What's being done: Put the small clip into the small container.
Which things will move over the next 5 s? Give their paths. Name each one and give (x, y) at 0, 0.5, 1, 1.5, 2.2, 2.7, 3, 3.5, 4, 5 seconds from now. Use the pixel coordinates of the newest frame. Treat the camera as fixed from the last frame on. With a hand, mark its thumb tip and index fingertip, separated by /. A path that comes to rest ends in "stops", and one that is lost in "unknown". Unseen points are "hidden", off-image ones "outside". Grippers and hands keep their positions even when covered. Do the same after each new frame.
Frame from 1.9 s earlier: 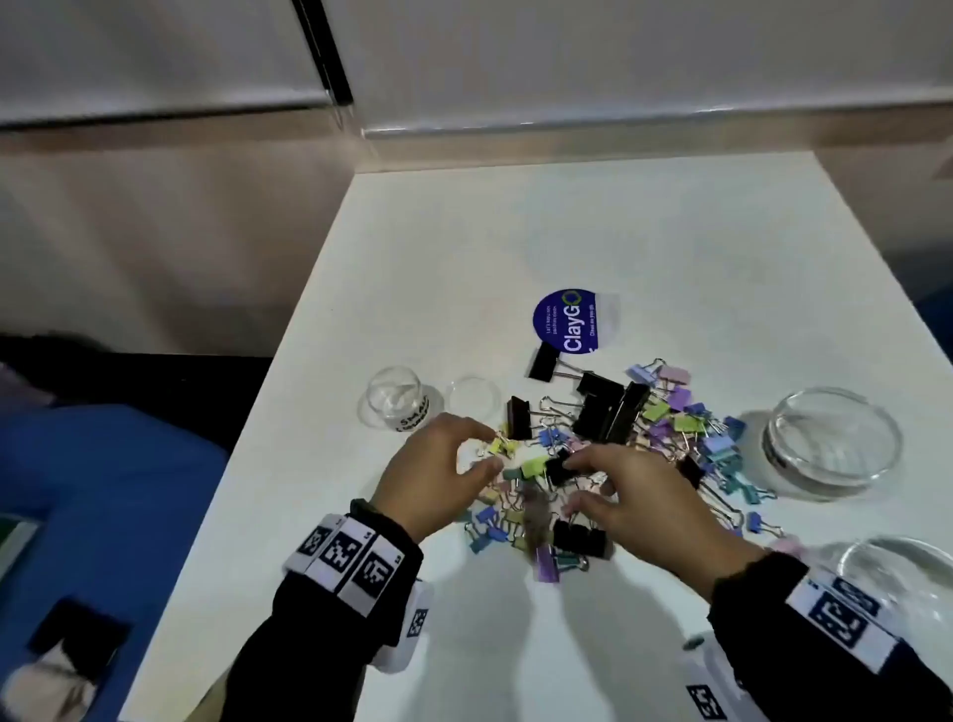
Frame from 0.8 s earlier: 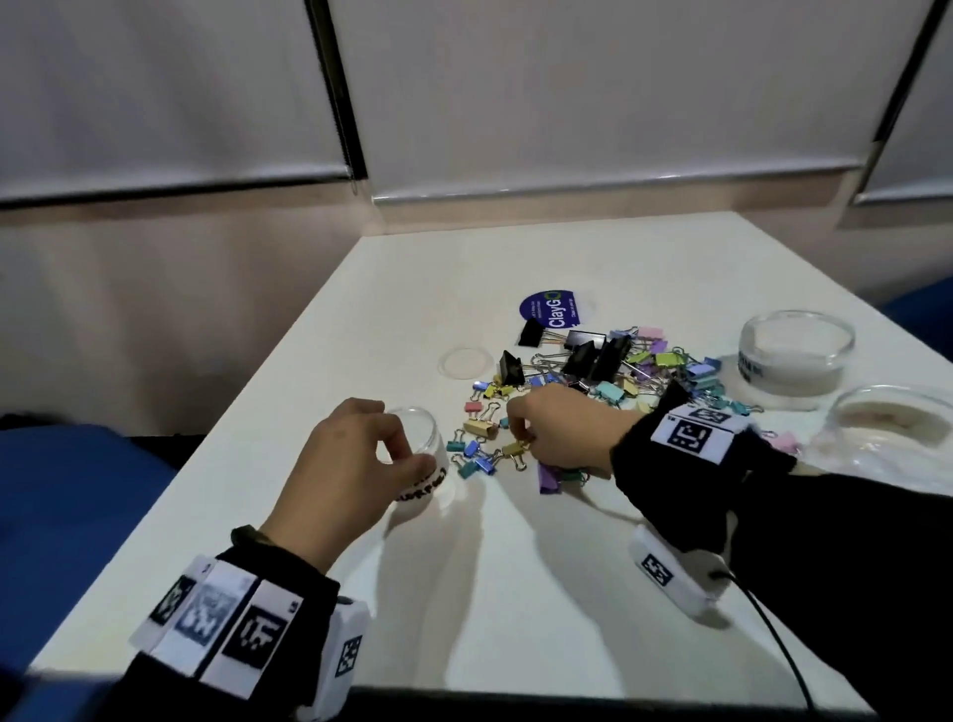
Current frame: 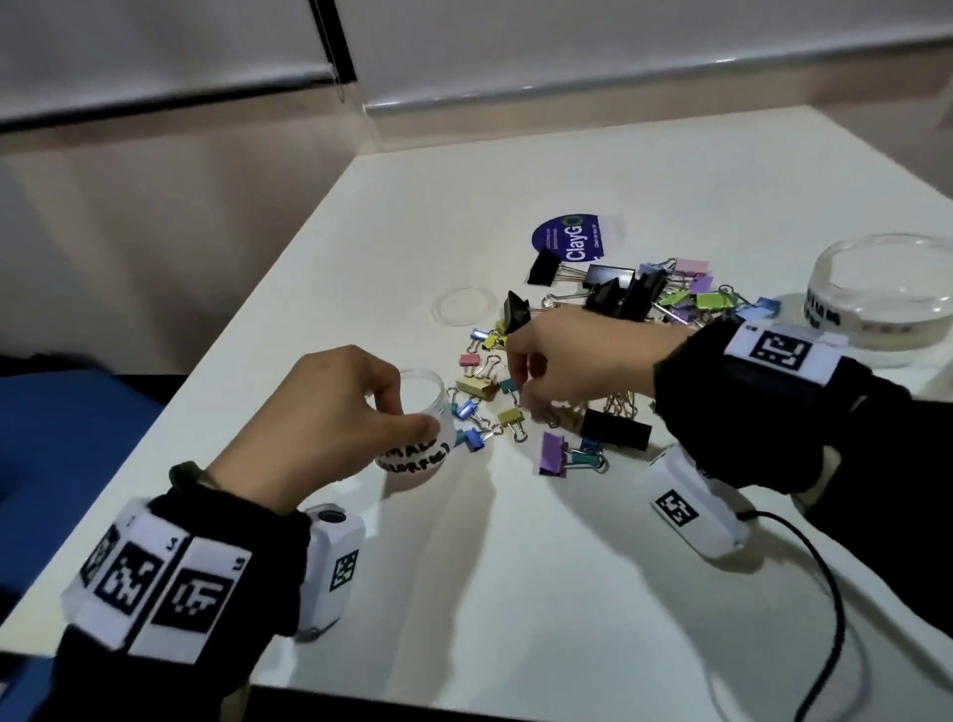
small clear plastic container: (412, 424) (451, 498) (469, 489) (482, 473) (491, 465) (500, 464) stops
purple binder clip: (551, 454) (551, 454) (551, 454) (551, 454) (551, 454) (552, 448) (558, 429) hidden hidden hidden
small olive-yellow binder clip: hidden hidden (571, 441) (571, 441) (571, 441) (571, 441) (571, 441) (571, 441) (571, 441) (544, 397)
left hand: (438, 422)/(388, 429) (484, 505)/(441, 416) (496, 504)/(456, 418) (507, 509)/(485, 411) (519, 495)/(485, 402) (526, 503)/(493, 405) (527, 501)/(497, 405) stops
right hand: (532, 399)/(524, 389) (510, 368)/(506, 364) (502, 375)/(479, 372) (524, 415)/(510, 427) (535, 382)/(505, 375) (589, 433)/(556, 429) (565, 445)/(563, 427) (602, 375)/(572, 339) (607, 409)/(557, 393) (558, 381)/(535, 386)

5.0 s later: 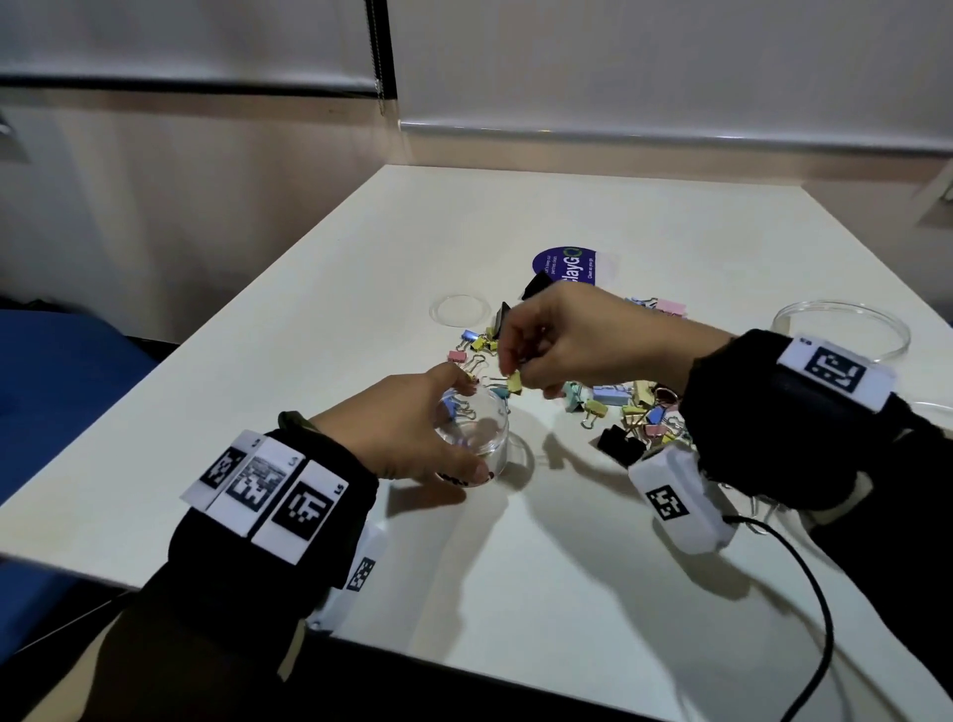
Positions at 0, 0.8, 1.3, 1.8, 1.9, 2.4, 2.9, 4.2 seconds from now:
small clear plastic container: (472, 433) (417, 444) (404, 431) (409, 430) (411, 431) (445, 428) (456, 433) (445, 440)
small blue binder clip: hidden (447, 410) (447, 410) (445, 409) (530, 443) (630, 503) (630, 503) hidden
left hand: (484, 473)/(477, 392) (417, 485)/(411, 409) (405, 471)/(393, 399) (405, 472)/(395, 401) (409, 475)/(398, 402) (452, 478)/(442, 393) (465, 483)/(457, 395) (446, 489)/(436, 405)
right hand: (530, 375)/(509, 375) (514, 404)/(495, 404) (497, 349)/(476, 368) (459, 419)/(461, 399) (464, 409)/(458, 396) (559, 393)/(558, 389) (587, 432)/(572, 423) (445, 369)/(455, 350)

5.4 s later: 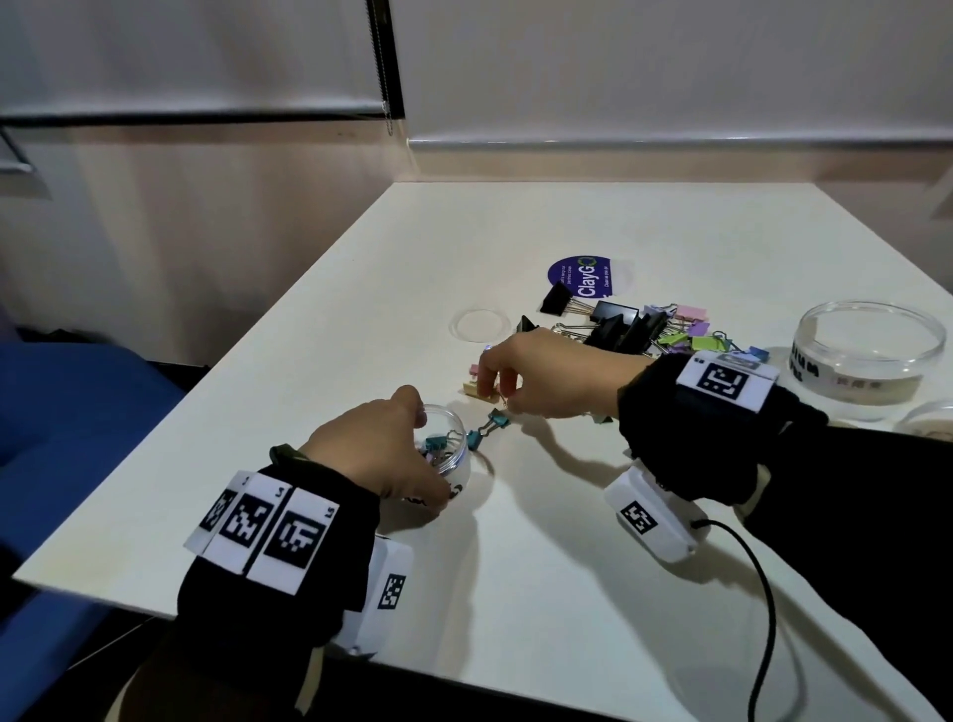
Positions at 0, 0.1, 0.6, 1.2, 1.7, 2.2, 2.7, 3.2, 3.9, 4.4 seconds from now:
small clear plastic container: (439, 451) (438, 451) (442, 451) (443, 447) (446, 446) (461, 447) (473, 431) (491, 425) (494, 426) (477, 426)
left hand: (436, 498)/(420, 425) (437, 500)/(419, 424) (437, 497)/(423, 422) (451, 499)/(431, 417) (456, 499)/(434, 415) (466, 494)/(441, 411) (505, 460)/(465, 391) (527, 459)/(482, 384) (519, 466)/(475, 394) (499, 471)/(455, 402)
right hand: (509, 395)/(479, 392) (500, 421)/(475, 412) (505, 389)/(480, 393) (474, 443)/(456, 413) (489, 442)/(498, 437) (468, 398)/(431, 393) (504, 395)/(502, 373) (512, 353)/(487, 357) (489, 357)/(458, 357) (482, 363)/(456, 377)

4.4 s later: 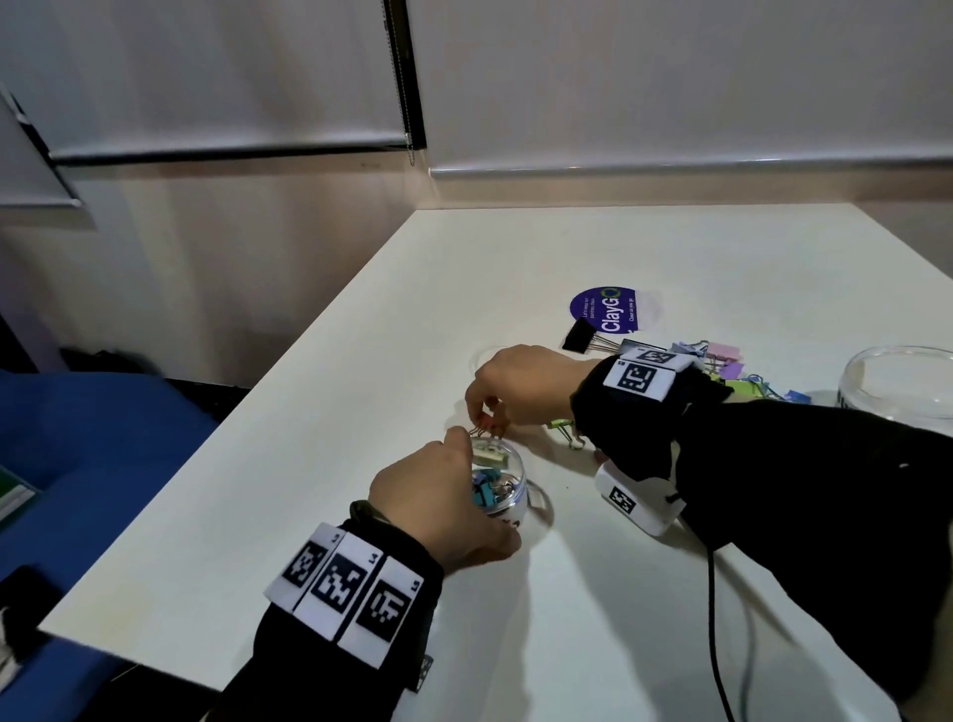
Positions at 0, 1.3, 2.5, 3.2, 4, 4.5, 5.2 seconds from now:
small clear plastic container: (496, 479) (509, 478) stops
small pink binder clip: (490, 423) (512, 485) (521, 489) stops
small bright yellow binder clip: (523, 402) (523, 402) hidden hidden (551, 402) (540, 414) hidden
left hand: (519, 531)/(473, 452) (552, 521)/(489, 460) (558, 524)/(495, 457) stops
right hand: (501, 407)/(476, 421) (523, 352)/(505, 352) (525, 402)/(503, 408) (527, 394)/(514, 396) (569, 371)/(548, 390) (553, 414)/(545, 406) (580, 397)/(581, 385)

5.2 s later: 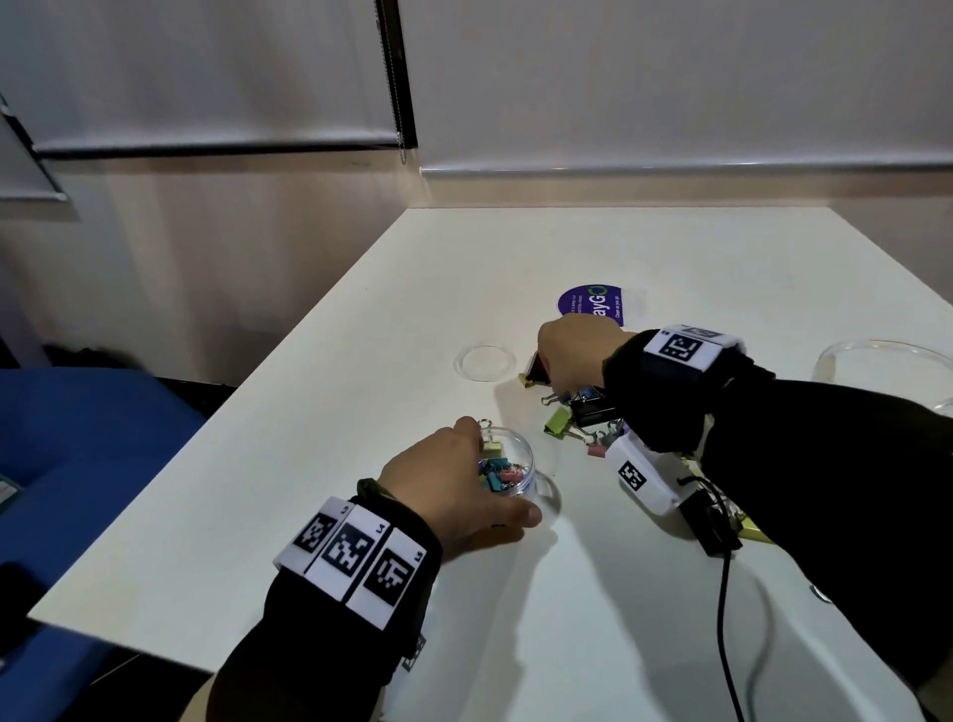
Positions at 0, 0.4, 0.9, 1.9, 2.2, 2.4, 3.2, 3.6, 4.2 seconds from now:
small golden yellow binder clip: (526, 378) (526, 378) (504, 414) hidden hidden hidden hidden hidden hidden
right hand: (568, 389)/(568, 377) (561, 390)/(561, 383) (503, 411)/(489, 422) (519, 367)/(508, 363) (519, 377)/(506, 361) (520, 379)/(510, 369) (575, 408)/(574, 418) (604, 438)/(593, 446) (607, 436)/(600, 446)

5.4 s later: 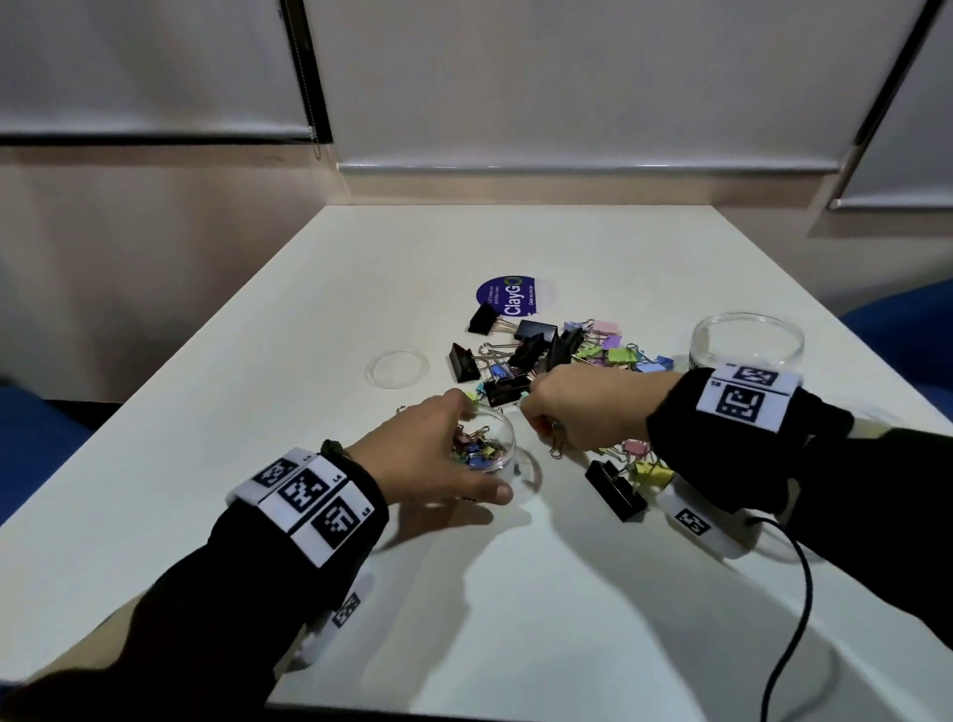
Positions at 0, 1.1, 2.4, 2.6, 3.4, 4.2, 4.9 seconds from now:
small clear plastic container: (481, 445) (510, 442) (511, 441) (515, 445) (531, 446) stops
small yellow binder clip: hidden hidden (625, 449) (625, 449) (587, 400) hidden hidden
left hand: (512, 491)/(480, 412) (534, 487)/(514, 411) (532, 486)/(515, 414) (540, 487)/(520, 413) (551, 487)/(535, 412) stops
right hand: (573, 439)/(552, 434) (605, 440)/(582, 431) (539, 401)/(525, 363) (618, 412)/(596, 396) (592, 398)/(570, 393) (628, 435)/(621, 428) (613, 384)/(594, 388)

